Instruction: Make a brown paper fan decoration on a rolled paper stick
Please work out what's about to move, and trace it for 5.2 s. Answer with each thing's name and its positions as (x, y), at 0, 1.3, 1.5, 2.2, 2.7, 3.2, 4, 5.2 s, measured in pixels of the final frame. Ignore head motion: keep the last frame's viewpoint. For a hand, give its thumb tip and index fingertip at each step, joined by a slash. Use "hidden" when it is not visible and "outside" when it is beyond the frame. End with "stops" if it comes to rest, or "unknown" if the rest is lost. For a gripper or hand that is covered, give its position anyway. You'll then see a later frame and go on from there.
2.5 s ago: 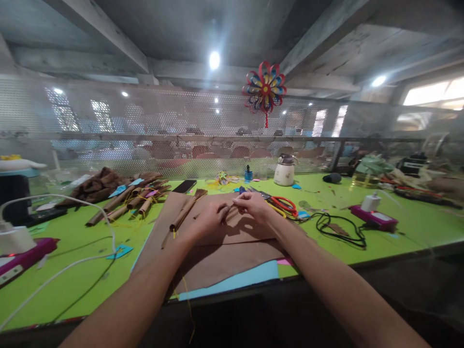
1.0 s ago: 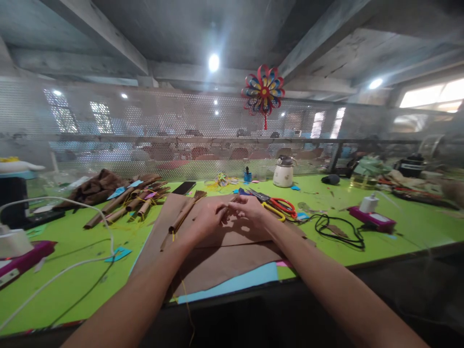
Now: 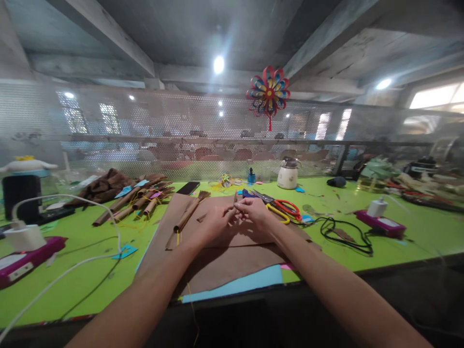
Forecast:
right hand: (232, 206)/(237, 210) (235, 203)/(239, 206) (235, 202)/(240, 207) (234, 201)/(239, 208) (236, 199)/(239, 207) (231, 208)/(235, 212) (228, 207)/(230, 212) (230, 203)/(229, 205)

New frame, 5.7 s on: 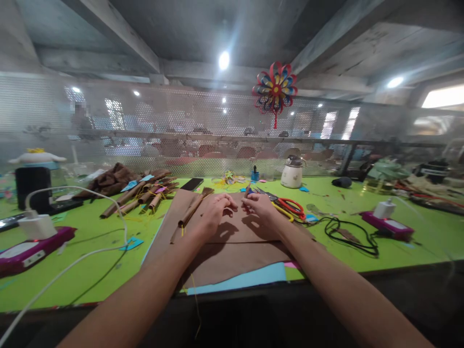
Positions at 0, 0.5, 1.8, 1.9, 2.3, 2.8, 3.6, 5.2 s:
pleated brown paper: (246, 194) (244, 188) (240, 192) (239, 192) (243, 189) (239, 194) (242, 199) (214, 214)
left hand: (232, 204)/(234, 208) (236, 200)/(233, 201) (238, 204)/(232, 208) (238, 204)/(232, 209) (235, 203)/(234, 203) (231, 202)/(234, 197) (226, 194)/(231, 199) unknown

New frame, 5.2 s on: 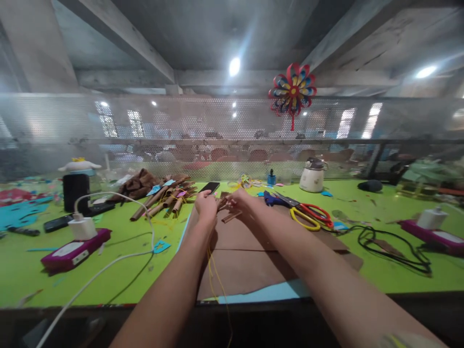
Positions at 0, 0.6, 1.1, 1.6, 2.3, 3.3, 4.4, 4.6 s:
pleated brown paper: (232, 217) (231, 216) (249, 205) (251, 208) (249, 204) stops

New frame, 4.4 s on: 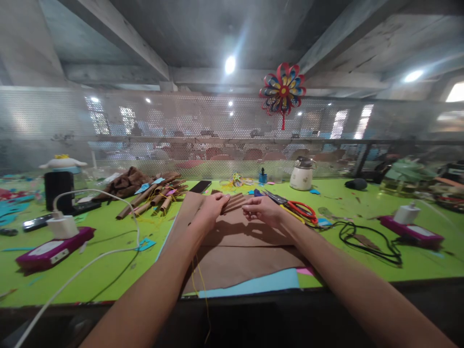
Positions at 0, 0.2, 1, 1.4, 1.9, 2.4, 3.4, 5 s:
pleated brown paper: (236, 203) (236, 203) (233, 202) (236, 205) (249, 211) (247, 205) stops
right hand: (243, 209)/(244, 210) (245, 203)/(247, 208) (240, 208)/(239, 209) (241, 209)/(238, 211) (250, 199)/(251, 197) (245, 209)/(241, 200) (243, 207)/(243, 204) (249, 196)/(254, 203)

